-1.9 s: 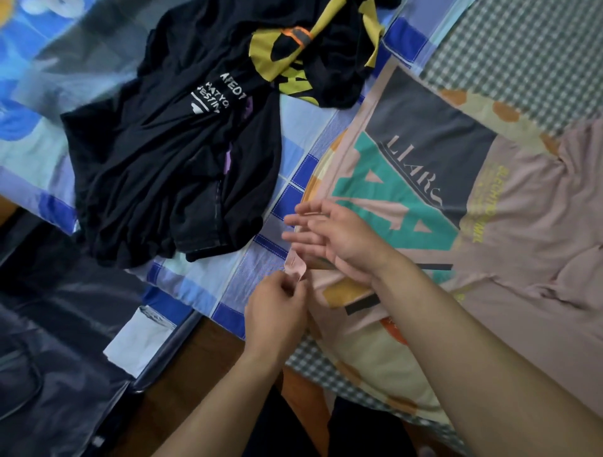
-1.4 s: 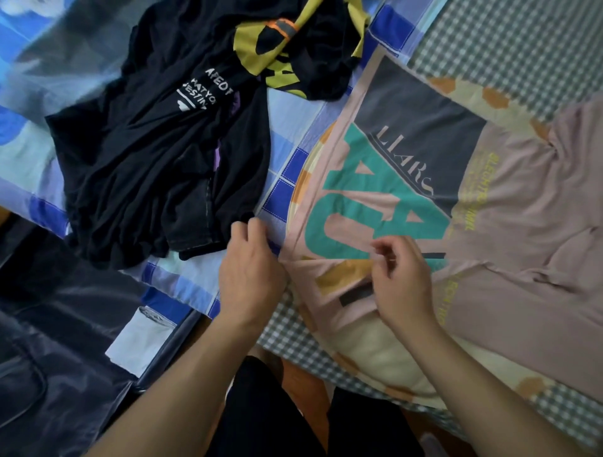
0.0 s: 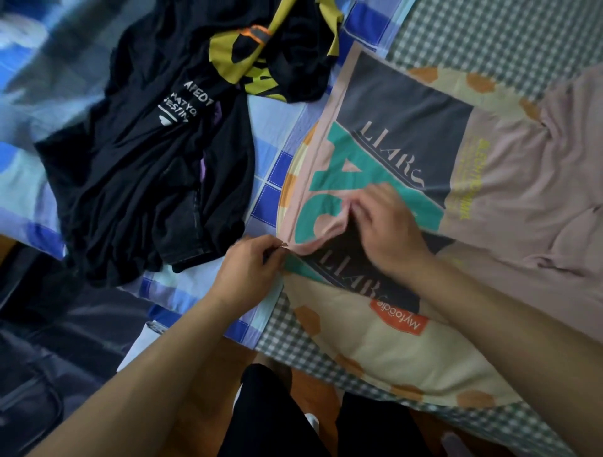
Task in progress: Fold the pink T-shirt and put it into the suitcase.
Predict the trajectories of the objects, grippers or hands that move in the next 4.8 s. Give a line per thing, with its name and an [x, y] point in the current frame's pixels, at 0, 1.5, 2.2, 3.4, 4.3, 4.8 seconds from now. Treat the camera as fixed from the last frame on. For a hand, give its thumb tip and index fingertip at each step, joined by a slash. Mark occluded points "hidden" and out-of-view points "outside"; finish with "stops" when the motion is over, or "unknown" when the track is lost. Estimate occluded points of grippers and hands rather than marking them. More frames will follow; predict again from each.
pink T-shirt: [471, 203] [469, 215] [489, 236] [509, 233] [494, 254] [494, 245]
left hand: [284, 248]/[283, 254] [368, 294]/[372, 276] [538, 304]/[540, 268] [510, 290]/[513, 285] [520, 348]/[527, 313] [517, 344]/[523, 310]
right hand: [355, 202]/[346, 204] outside outside outside outside outside

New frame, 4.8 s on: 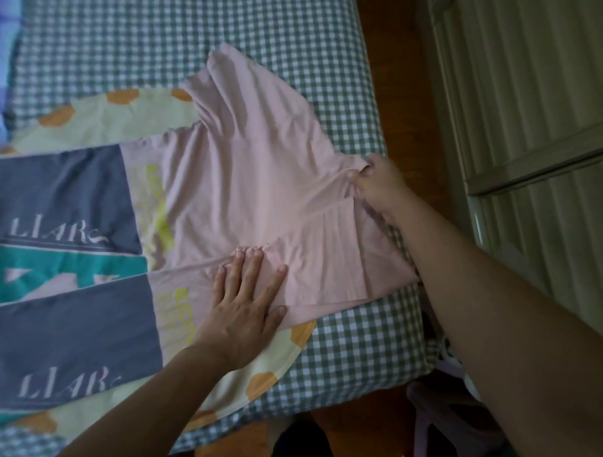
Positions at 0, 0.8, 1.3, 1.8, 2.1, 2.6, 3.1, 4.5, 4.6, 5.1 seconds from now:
pink T-shirt: [193, 231] [188, 232] [171, 240] [215, 214] [217, 198] [207, 190] [198, 178] [204, 181] [205, 188] [184, 201]
left hand: [279, 305]/[277, 268] [256, 293]/[249, 254] [65, 260]/[37, 232] [202, 119]/[191, 111] [201, 86]/[198, 72] [193, 82]/[180, 90] [193, 72]/[197, 69] [171, 78]/[168, 80] [174, 88]/[172, 86] [112, 123]/[107, 133]
right hand: [349, 172]/[351, 171] [289, 245]/[295, 207] [272, 186]/[279, 169] [227, 66]/[235, 59] [242, 26]/[248, 45] [253, 23]/[248, 21] [258, 1]/[237, 1] outside/[228, 5] [226, 10]/[229, 16] [206, 84]/[213, 68]

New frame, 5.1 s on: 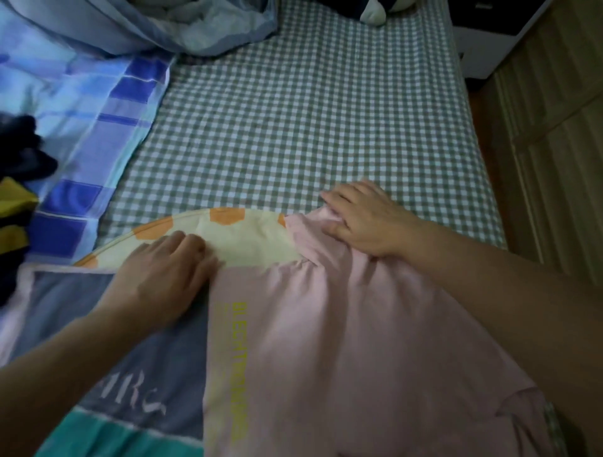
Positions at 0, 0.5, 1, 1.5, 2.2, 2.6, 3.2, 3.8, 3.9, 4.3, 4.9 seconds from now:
pink T-shirt: [269, 363] outside outside outside outside outside outside outside outside outside outside
left hand: [215, 257]/[201, 259] [51, 367]/[6, 365] outside outside outside outside outside outside outside outside outside
right hand: [324, 221]/[325, 194] [401, 252]/[431, 262] outside outside outside outside outside outside outside outside outside

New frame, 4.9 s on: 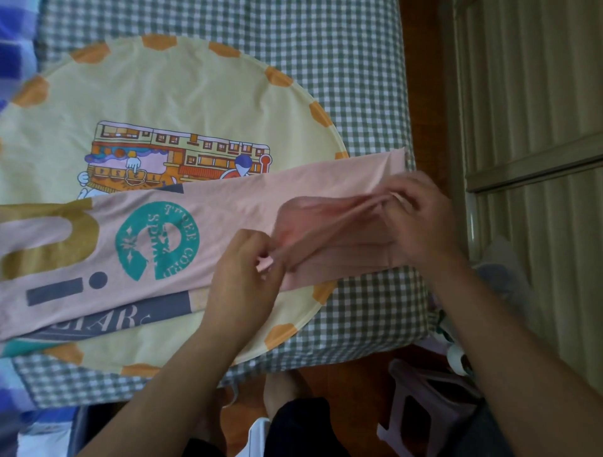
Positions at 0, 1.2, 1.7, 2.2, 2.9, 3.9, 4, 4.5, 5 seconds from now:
pink T-shirt: [207, 240] [229, 240] [228, 246] [227, 245] [209, 238] [232, 233] [234, 234] [188, 245] [168, 254]
left hand: [280, 256]/[278, 257] [287, 355]/[291, 331] [272, 355]/[277, 338] [266, 351]/[275, 332] [266, 248]/[266, 260] [335, 246]/[331, 208] [337, 245]/[332, 207] [119, 277]/[120, 250] [105, 304]/[90, 273]
right hand: [387, 197]/[375, 189] [374, 310]/[378, 305] [379, 349]/[367, 339] [387, 331]/[354, 298] [376, 219]/[378, 228] [396, 184]/[409, 182] [383, 190]/[400, 189] [297, 194]/[302, 177] [241, 240]/[241, 198]

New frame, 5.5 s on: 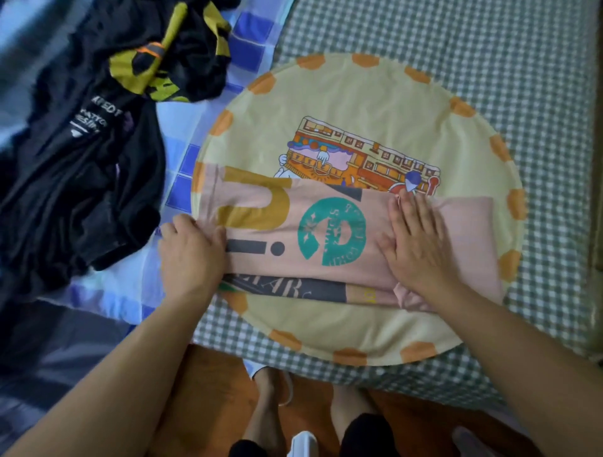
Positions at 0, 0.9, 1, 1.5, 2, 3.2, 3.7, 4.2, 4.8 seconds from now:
pink T-shirt: [344, 240] [396, 249] [399, 249] [396, 248] [356, 231] [326, 244] [307, 252] [103, 431] [124, 335]
left hand: [217, 229]/[192, 232] [383, 271]/[365, 222] [398, 258]/[375, 224] [384, 234]/[377, 197] [333, 234]/[339, 219] [305, 233]/[289, 198] [260, 243]/[245, 258] [62, 433]/[56, 444] [91, 350]/[88, 349]
right hand: [381, 231]/[396, 199] [431, 252]/[439, 225] [445, 255]/[456, 225] [469, 249]/[495, 227] [348, 234]/[356, 213] [350, 220]/[351, 188] [337, 236]/[350, 228] [143, 418]/[143, 409] [152, 330]/[151, 326]

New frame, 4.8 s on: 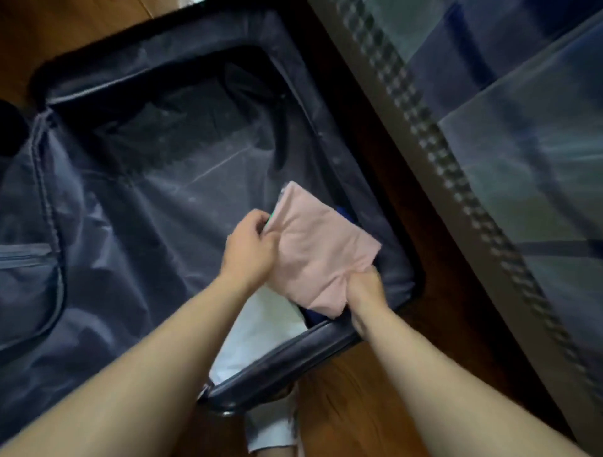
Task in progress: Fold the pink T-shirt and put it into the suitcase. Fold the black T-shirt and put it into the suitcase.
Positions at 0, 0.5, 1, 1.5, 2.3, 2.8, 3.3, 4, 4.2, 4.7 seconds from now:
pink T-shirt: [318, 250] [335, 263] [320, 262] [320, 258] [312, 274] [329, 270] [331, 269] outside stops
left hand: [271, 235]/[273, 231] [301, 229]/[308, 228] [284, 235]/[279, 237] [325, 313]/[314, 322] [321, 314]/[310, 315] [295, 245]/[292, 237] [279, 247]/[271, 233] unknown
right hand: [349, 270]/[342, 261] [352, 302]/[391, 297] [362, 246]/[357, 224] [373, 254]/[371, 245] [334, 242]/[318, 219] [331, 211]/[327, 212] [338, 224]/[342, 205] unknown

